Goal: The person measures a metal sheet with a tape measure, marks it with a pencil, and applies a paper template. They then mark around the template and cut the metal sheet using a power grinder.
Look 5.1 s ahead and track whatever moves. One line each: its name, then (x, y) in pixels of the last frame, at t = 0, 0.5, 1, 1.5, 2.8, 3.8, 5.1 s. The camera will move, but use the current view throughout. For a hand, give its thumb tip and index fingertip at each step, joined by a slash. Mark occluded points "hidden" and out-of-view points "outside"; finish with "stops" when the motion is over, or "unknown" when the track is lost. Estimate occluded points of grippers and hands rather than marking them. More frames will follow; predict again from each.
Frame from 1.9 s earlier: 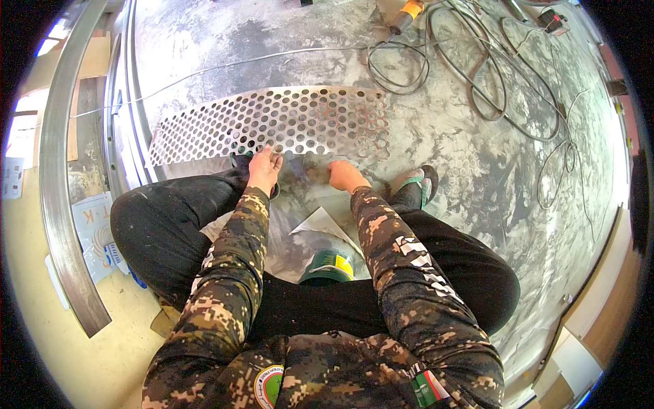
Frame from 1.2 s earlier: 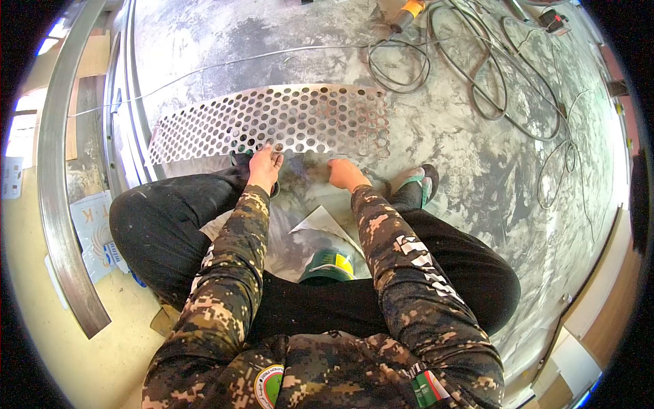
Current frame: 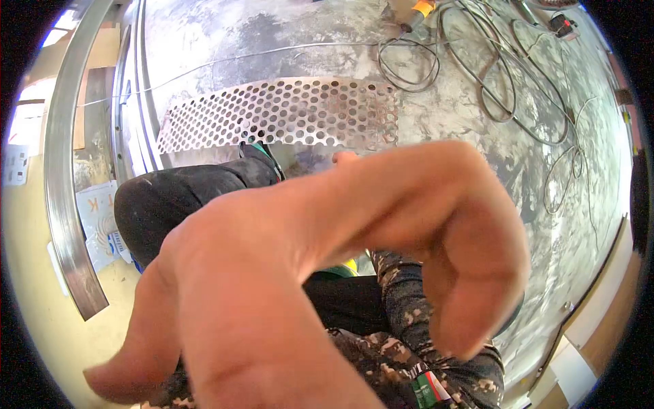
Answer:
white paper template: (326, 220) (326, 220) (326, 220) (321, 229) (344, 150) (354, 122) (338, 150)
left hand: outside outside (331, 78)/(332, 91) (306, 136)/(305, 143) (323, 137)/(321, 135) (352, 150)/(349, 123) (331, 164)/(317, 139)
right hand: (339, 168)/(337, 164) (339, 168)/(336, 164) (328, 214)/(330, 199) (329, 210)/(329, 198) (347, 157)/(357, 144) (429, 169)/(435, 166) (435, 161)/(438, 160)

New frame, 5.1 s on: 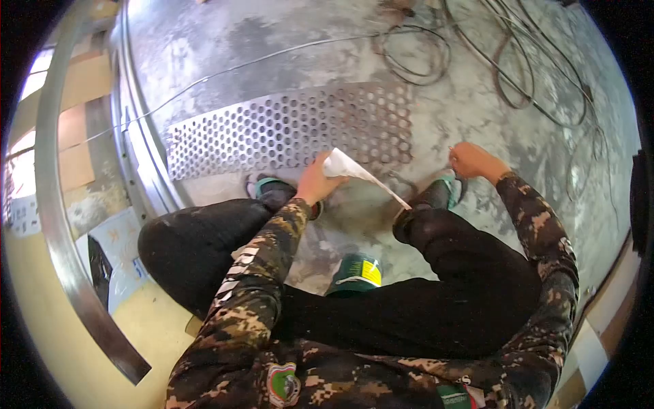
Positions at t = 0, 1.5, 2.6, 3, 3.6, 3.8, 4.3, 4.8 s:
perforated metal sheet: (289, 131) (289, 131) (286, 106) (340, 113) (330, 125) stops
white paper template: (349, 169) (340, 207) stops
orange angle grinder: hidden outside (573, 348) (530, 352) (491, 227) (495, 170) (483, 145) (482, 151)
short orange pencil: (451, 151) (377, 214) (377, 214) (377, 214) hidden hidden hidden hidden
left hand: (346, 177)/(328, 151) (359, 119)/(348, 80) (335, 65)/(319, 55) (415, 85)/(394, 68) (430, 116)/(421, 89) (451, 212)/(460, 190) (456, 202)/(462, 177) (450, 204)/(457, 182)
right hand: (455, 164)/(458, 162) outside/(421, 9) (537, 347)/(546, 338) (515, 349)/(520, 336) (481, 230)/(486, 220) (500, 169)/(499, 162) (460, 161)/(460, 146) (529, 228)/(529, 230)

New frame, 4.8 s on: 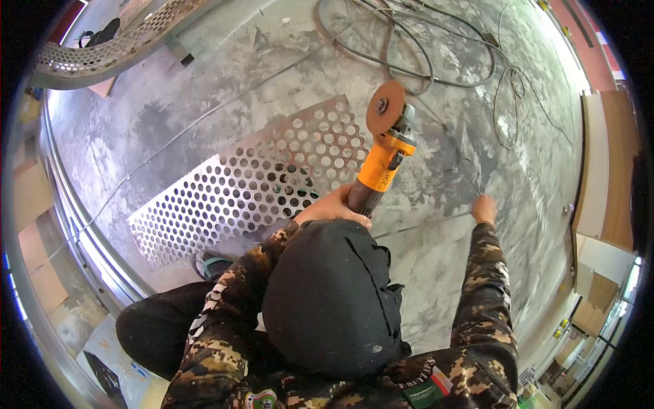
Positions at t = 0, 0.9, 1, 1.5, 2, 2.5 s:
orange angle grinder: (381, 164) (395, 172) (396, 173) (392, 171) (431, 203) hidden
right hand: (472, 197)/(473, 198) (413, 173)/(396, 163) (417, 173)/(395, 162) (407, 174)/(392, 167) (418, 210)/(419, 203) (412, 227)/(410, 218)

